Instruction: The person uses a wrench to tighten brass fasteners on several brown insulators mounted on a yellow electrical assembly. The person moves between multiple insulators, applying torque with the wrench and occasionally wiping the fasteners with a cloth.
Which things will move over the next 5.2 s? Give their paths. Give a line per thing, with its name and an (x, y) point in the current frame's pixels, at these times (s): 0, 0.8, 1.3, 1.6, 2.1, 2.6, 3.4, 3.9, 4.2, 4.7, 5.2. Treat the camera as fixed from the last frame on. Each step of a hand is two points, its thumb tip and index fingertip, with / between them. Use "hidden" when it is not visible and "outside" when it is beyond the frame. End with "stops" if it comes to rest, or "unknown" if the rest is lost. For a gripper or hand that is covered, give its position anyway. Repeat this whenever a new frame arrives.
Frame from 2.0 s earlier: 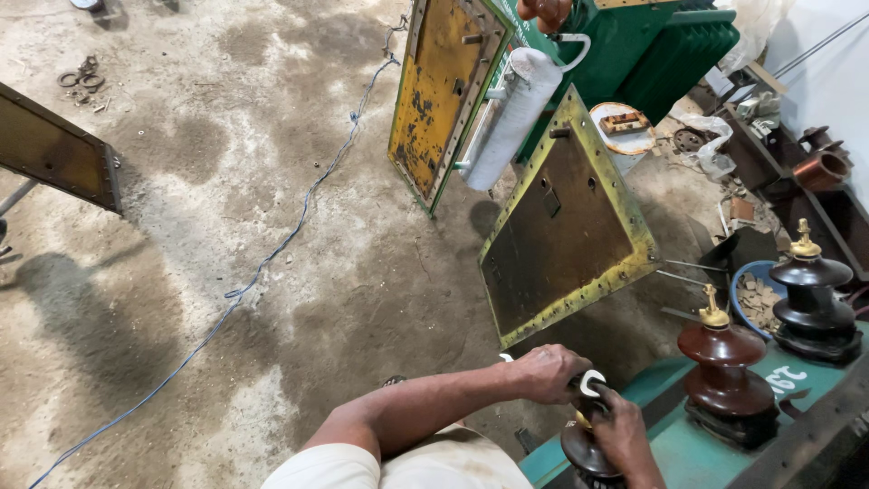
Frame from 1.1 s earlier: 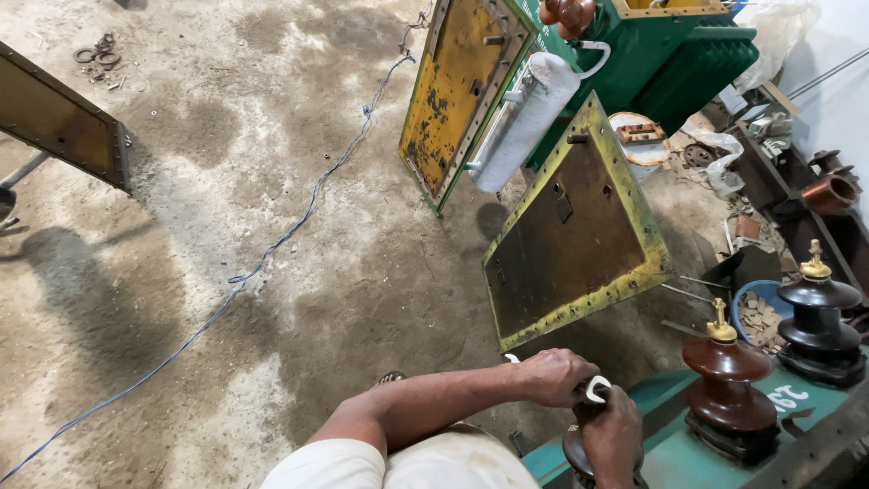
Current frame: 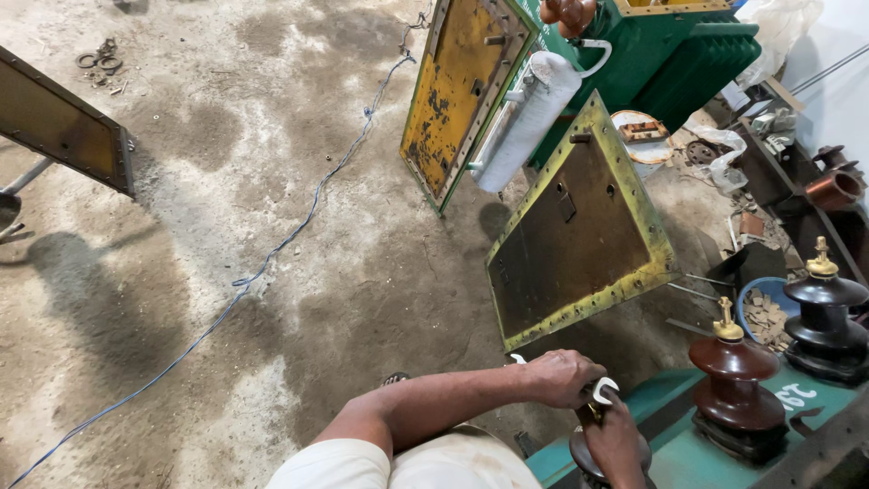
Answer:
right hand: (586, 409)/(601, 389) (589, 409)/(604, 391) (606, 413)/(611, 390) (592, 403)/(612, 397) (597, 408)/(607, 395) (594, 418)/(590, 392) (592, 417)/(600, 399) (602, 416)/(598, 402) (587, 426)/(599, 411) (593, 416)/(602, 395) (591, 418)/(613, 406)

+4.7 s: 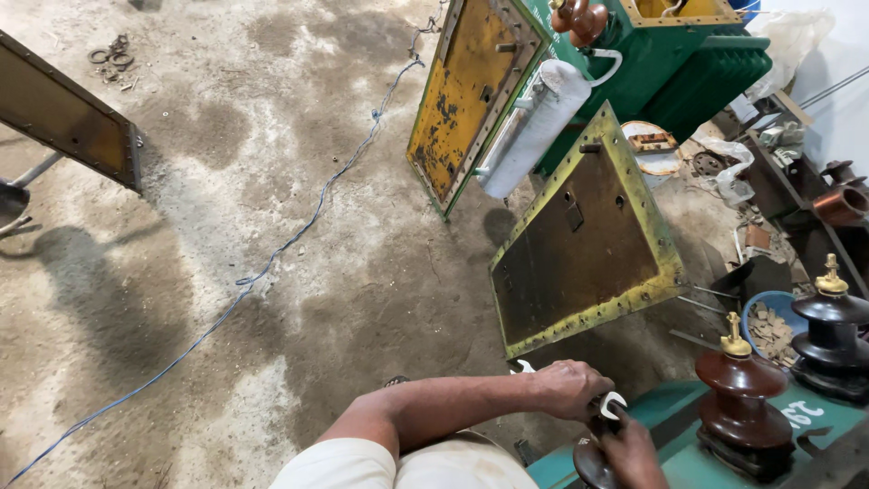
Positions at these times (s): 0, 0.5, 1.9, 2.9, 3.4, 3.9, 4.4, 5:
silver double open-ended wrench: (570, 387) (573, 387) (572, 389) (571, 389) (569, 412) (553, 429) (525, 437) outside
brass terminal nut: hidden hidden (600, 435) (598, 437) (607, 449) (597, 458) (605, 459) (605, 459)
left hand: (598, 410)/(600, 396) (597, 413)/(601, 399) (598, 412)/(601, 398) (595, 411)/(596, 398) (573, 429)/(597, 423) (559, 447)/(574, 450) (526, 412)/(543, 429) (573, 475)/outside
right hand: (593, 423)/(602, 402) (591, 424)/(614, 413) (592, 421)/(609, 406) (599, 426)/(613, 409) (592, 464)/(625, 453) (597, 469)/(604, 441) outside/(535, 464) outside

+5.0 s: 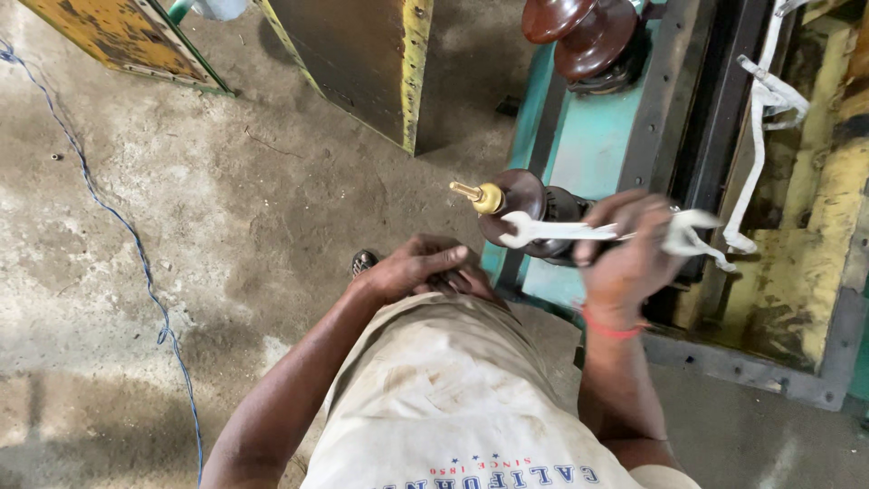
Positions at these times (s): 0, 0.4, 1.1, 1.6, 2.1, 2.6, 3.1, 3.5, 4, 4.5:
silver double open-ended wrench: (604, 231) (553, 117) (541, 194) (644, 137) (505, 126) (513, 131) (577, 142) (522, 133) (572, 159) (496, 235)
left hand: (465, 241)/(482, 253) (488, 217)/(489, 177) (485, 214)/(490, 195) (489, 212)/(493, 186) (492, 208)/(491, 192) (492, 210)/(492, 194) (492, 212)/(494, 184) (492, 211)/(491, 193) (494, 211)/(495, 179) (491, 208)/(493, 186)
right hand: (639, 208)/(598, 219) (545, 89)/(525, 133) (524, 163)/(499, 187) (683, 108)/(627, 116) (501, 82)/(494, 125) (503, 97)/(496, 136) (606, 110)/(560, 140) (532, 90)/(515, 135) (598, 127)/(557, 152) (502, 203)/(487, 209)

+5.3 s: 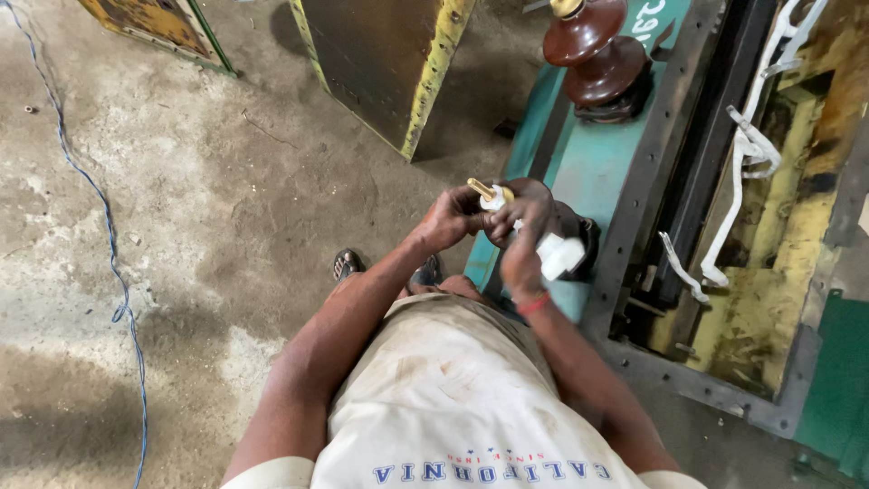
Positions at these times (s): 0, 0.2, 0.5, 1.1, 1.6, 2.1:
silver double open-ended wrench: (527, 228) (519, 259) (543, 148) (531, 149) (534, 150) (525, 257)
right hand: (544, 191)/(510, 204) (530, 247)/(495, 247) (560, 102)/(532, 142) (534, 106)/(516, 143) (545, 102)/(528, 139) (518, 232)/(508, 237)

